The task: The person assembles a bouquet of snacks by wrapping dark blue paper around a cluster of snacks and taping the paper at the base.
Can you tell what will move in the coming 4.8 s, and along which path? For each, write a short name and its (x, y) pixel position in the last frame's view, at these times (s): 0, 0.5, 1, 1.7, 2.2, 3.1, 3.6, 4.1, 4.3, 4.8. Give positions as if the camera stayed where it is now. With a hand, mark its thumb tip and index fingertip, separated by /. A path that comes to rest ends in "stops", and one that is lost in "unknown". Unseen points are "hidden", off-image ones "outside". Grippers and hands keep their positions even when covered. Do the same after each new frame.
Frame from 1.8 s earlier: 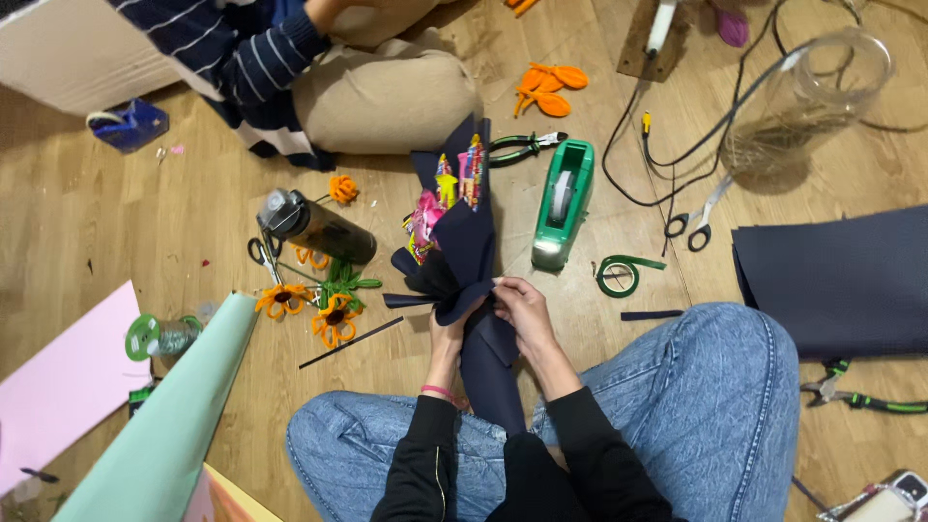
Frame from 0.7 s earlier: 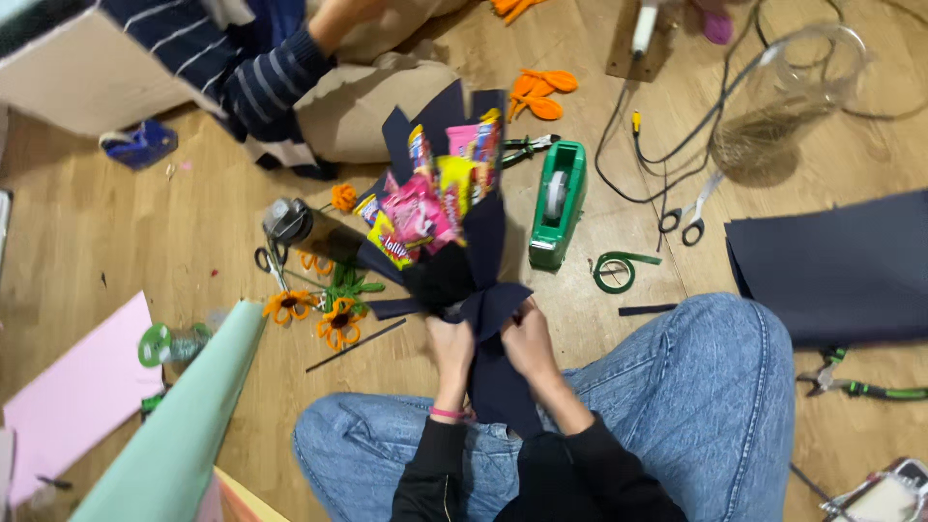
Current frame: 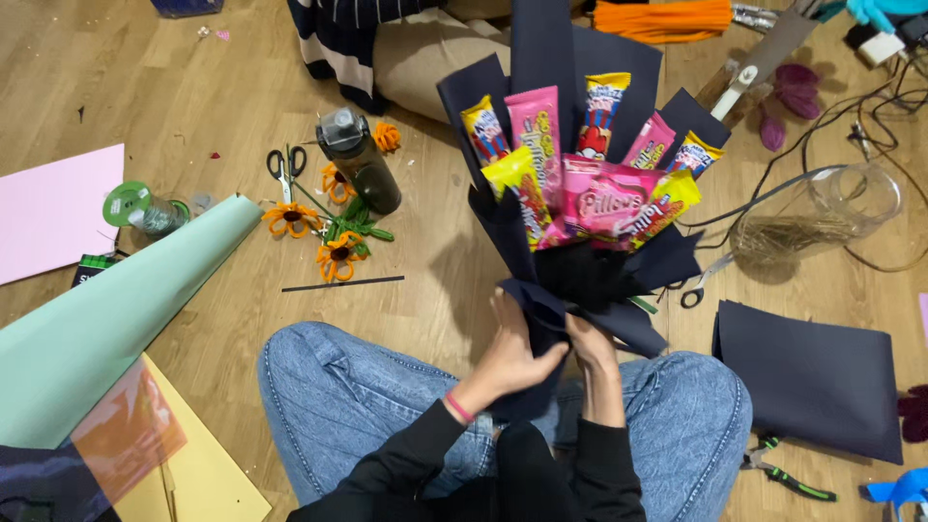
snack bouquet wrapped in dark blue paper: (580, 254) (748, 288) (816, 316) (795, 283) (718, 263) (651, 255) (679, 264) (660, 257) (671, 260) (670, 269)
left hand: (567, 353)/(508, 292) (581, 283)/(606, 239) (665, 277)/(665, 257) (657, 300)/(645, 291) (626, 288)/(614, 291) (573, 300)/(556, 295) (584, 290)/(578, 289) (594, 285)/(601, 285) (585, 290)/(593, 289) (563, 290)/(562, 283)
right hand: (560, 290)/(560, 300) (706, 365)/(717, 360) (796, 446)/(798, 435) (795, 340)/(767, 335) (685, 316)/(709, 310) (591, 270)/(642, 303) (622, 274)/(668, 306) (596, 280)/(642, 316) (611, 283)/(646, 320) (610, 284)/(646, 324)

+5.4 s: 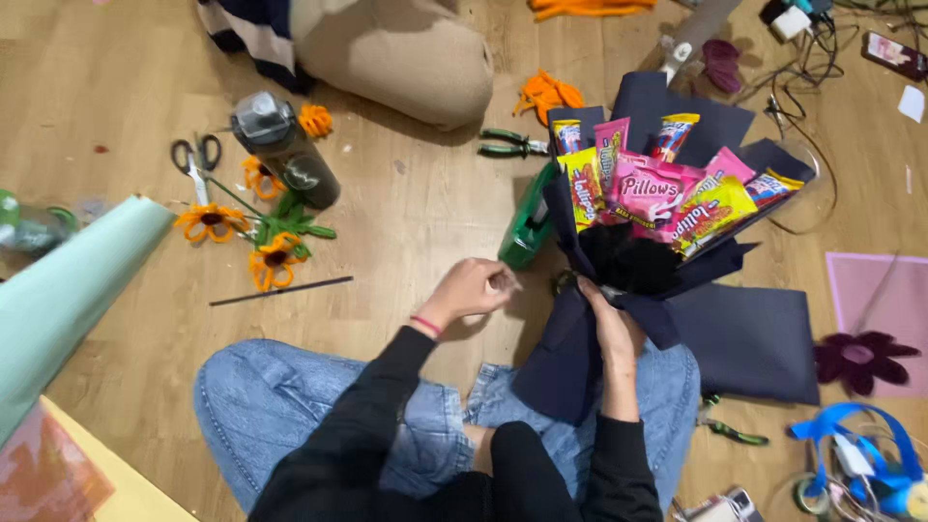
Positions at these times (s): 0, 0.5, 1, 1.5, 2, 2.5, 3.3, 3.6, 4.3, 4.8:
snack bouquet wrapped in dark blue paper: (634, 254) (609, 265) (541, 293) (435, 305) (435, 301) (440, 299) (438, 299) (435, 300) (441, 297) (445, 293)
strip of clear tape: (512, 284) (492, 301) (470, 319) (446, 340) (451, 332) (454, 325) stops
left hand: (512, 292)/(507, 283) (476, 309)/(476, 318) (529, 382)/(525, 374) (456, 359)/(451, 366) (472, 346)/(463, 355) (475, 345)/(471, 349) (476, 347)/(470, 350) (475, 346)/(468, 353) (470, 343)/(453, 347) (464, 377)/(446, 321)
right hand: (580, 275)/(606, 311) (549, 286)/(575, 290) (534, 352)/(529, 349) (435, 338)/(455, 327) (497, 320)/(504, 269) (489, 281)/(493, 278) (489, 233)/(490, 224) (484, 343)/(509, 325) (451, 335)/(452, 332) (465, 326)/(462, 321)

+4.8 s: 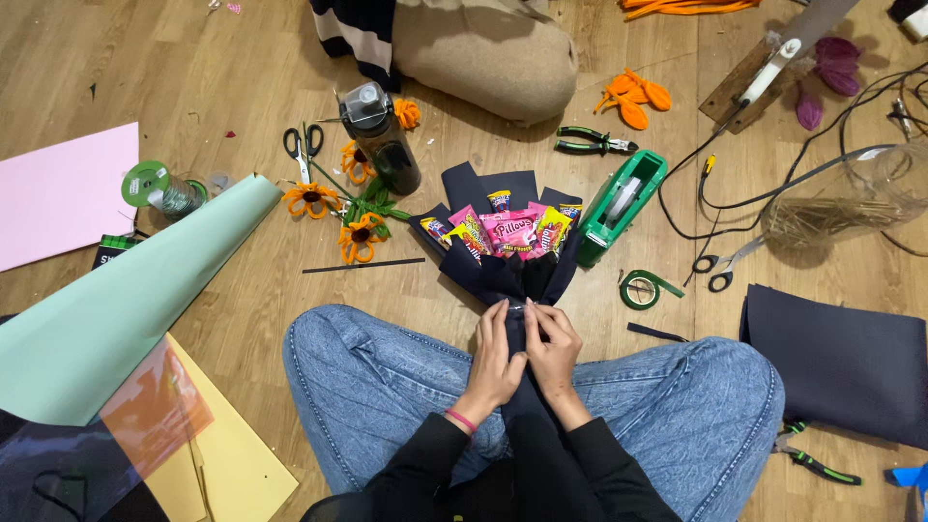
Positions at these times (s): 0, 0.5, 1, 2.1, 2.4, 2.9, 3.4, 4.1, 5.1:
strip of clear tape: (519, 306) (522, 308) (522, 307) (522, 307) (531, 312) (530, 316) (528, 315) (535, 306) (542, 296)
left hand: (522, 358)/(509, 303) (528, 356)/(503, 302) (529, 356)/(505, 303) (538, 358)/(493, 301) (529, 332)/(530, 305) (533, 321)/(531, 314) (528, 316)/(526, 314) (542, 332)/(520, 291) (545, 326)/(525, 298)
right hand: (527, 308)/(524, 303) (534, 307)/(532, 297) (538, 306)/(546, 308) (540, 315)/(534, 311) (546, 324)/(534, 316) (549, 315)/(542, 312) (548, 314)/(540, 311) (556, 302)/(556, 300) (566, 287)/(574, 285)

